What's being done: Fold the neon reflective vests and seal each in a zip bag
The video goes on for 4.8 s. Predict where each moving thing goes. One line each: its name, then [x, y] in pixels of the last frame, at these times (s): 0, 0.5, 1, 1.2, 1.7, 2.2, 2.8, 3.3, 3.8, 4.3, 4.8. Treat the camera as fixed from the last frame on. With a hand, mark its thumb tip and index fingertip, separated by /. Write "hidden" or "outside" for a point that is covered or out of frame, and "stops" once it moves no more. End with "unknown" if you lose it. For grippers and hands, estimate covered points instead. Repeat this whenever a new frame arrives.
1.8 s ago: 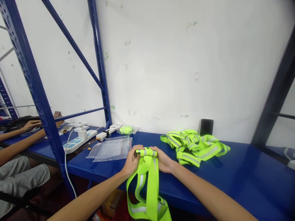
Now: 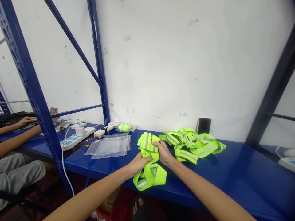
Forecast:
neon reflective strap vest: [150, 155] [149, 156] [147, 159] [146, 161] [144, 155] [145, 153] [148, 147] [144, 151] [143, 154] [154, 142] [152, 150]
left hand: [155, 158]/[154, 153] [150, 162]/[149, 156] [145, 149]/[147, 148] [142, 146]/[148, 149] [141, 149]/[139, 138] [142, 150]/[144, 140] [152, 154]/[152, 149] [147, 155]/[148, 153] [139, 157]/[144, 151] [141, 150]/[144, 151] [119, 151]/[120, 139]
right hand: [153, 143]/[153, 140] [153, 142]/[153, 141] [151, 152]/[147, 144] [152, 154]/[146, 148] [148, 149]/[145, 142] [148, 152]/[146, 141] [151, 144]/[153, 135] [150, 154]/[143, 146] [142, 166]/[140, 150] [157, 138]/[157, 140] [155, 140]/[153, 138]

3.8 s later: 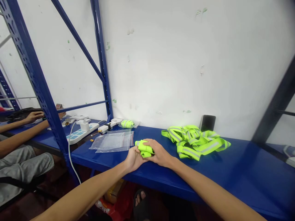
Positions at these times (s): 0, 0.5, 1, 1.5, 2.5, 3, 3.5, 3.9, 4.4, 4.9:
neon reflective strap vest: [145, 149] [156, 138] [154, 145] [151, 143] [149, 149] [151, 148] [148, 148] [148, 148] [147, 152] [123, 149]
clear zip bag: [112, 141] [112, 141] [112, 140] [122, 139] [130, 151] [130, 157] [130, 159] [130, 158] [130, 154] [131, 151]
left hand: [141, 151]/[146, 146] [143, 145]/[146, 146] [122, 146]/[122, 135] [138, 150]/[139, 133] [150, 162]/[149, 136] [155, 160]/[151, 135] [151, 162]/[145, 138] [151, 160]/[144, 145] [148, 163]/[146, 147] [154, 157]/[151, 140]
right hand: [144, 160]/[142, 145] [160, 133]/[159, 135] [157, 136]/[155, 134] [158, 134]/[154, 135] [153, 138]/[150, 139] [154, 139]/[155, 141] [152, 141]/[153, 143] [150, 143]/[150, 144] [149, 150]/[150, 146] [151, 141]/[145, 148]

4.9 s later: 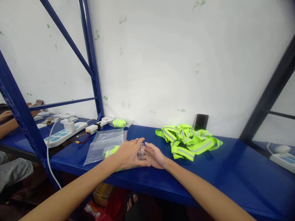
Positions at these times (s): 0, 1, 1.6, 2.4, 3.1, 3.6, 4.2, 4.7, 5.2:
neon reflective strap vest: [113, 153] [124, 167] [125, 167] [125, 168] [124, 166] [123, 167] [123, 165] [122, 163] [121, 160]
clear zip bag: [122, 156] [126, 163] [127, 162] [128, 164] [126, 162] [126, 164] [125, 161] [125, 159] [122, 158]
left hand: [148, 161]/[145, 142] [136, 140]/[135, 143] [135, 140]/[135, 143] [141, 146]/[139, 147] [137, 142]/[135, 146] [136, 141]/[134, 145] [133, 139]/[132, 143] [129, 137]/[129, 141] [126, 136]/[126, 141]
right hand: [145, 143]/[138, 150] [139, 151]/[139, 150] [139, 151]/[140, 153] [140, 148]/[140, 151] [140, 156]/[142, 158] [140, 155]/[141, 159] [139, 155]/[138, 154] [137, 152]/[138, 154] [139, 150]/[142, 155]

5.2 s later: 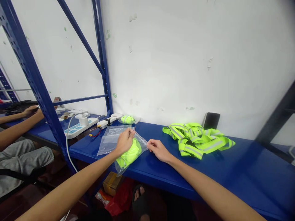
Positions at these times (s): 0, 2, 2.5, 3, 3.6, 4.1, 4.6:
neon reflective strap vest: [130, 153] [145, 123] stops
clear zip bag: [130, 151] [147, 122] stops
neon reflective strap vest: [178, 131] [178, 131] [147, 131] [147, 140] [147, 144] [150, 149] [159, 154]
clear zip bag: [110, 144] [110, 144] [110, 144] [110, 144] [104, 146] [108, 143] [108, 143]
right hand: [146, 145]/[149, 150] [167, 131]/[167, 121] [156, 132]/[153, 123] [163, 127]/[163, 124] [157, 131]/[154, 124] [147, 139]/[143, 141] [164, 129]/[155, 126]

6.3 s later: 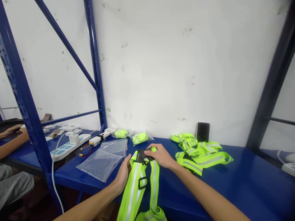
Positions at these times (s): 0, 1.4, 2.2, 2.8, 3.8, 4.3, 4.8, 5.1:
neon reflective strap vest: [143, 181] [148, 179] [152, 180] [150, 182] [151, 182] [150, 182] [146, 185] [149, 182]
right hand: [146, 152]/[147, 152] [152, 146]/[150, 147] [155, 152]/[155, 144] [153, 148]/[154, 139] [159, 144]/[157, 145] [153, 149]/[154, 144] [151, 151]/[151, 144] [154, 150]/[154, 144]

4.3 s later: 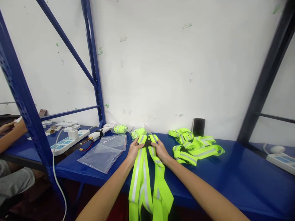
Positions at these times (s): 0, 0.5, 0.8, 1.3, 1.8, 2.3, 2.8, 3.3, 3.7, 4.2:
neon reflective strap vest: [148, 172] [145, 175] [148, 172] [149, 170] [148, 168] [151, 161] [153, 158] [150, 161] [149, 157] [151, 153]
left hand: [145, 143]/[142, 136] [141, 142]/[140, 134] [145, 141]/[143, 135] [143, 137]/[150, 139] [142, 138]/[143, 138] [147, 143]/[145, 136] [146, 145]/[145, 140] [137, 136]/[143, 134] [141, 139]/[140, 135] [148, 143]/[147, 138]
right hand: [152, 142]/[152, 138] [149, 143]/[150, 137] [152, 143]/[153, 138] [151, 144]/[151, 136] [149, 144]/[154, 136] [151, 142]/[147, 141] [158, 135]/[149, 141] [152, 140]/[146, 146] [151, 144]/[151, 136] [154, 147]/[151, 135]

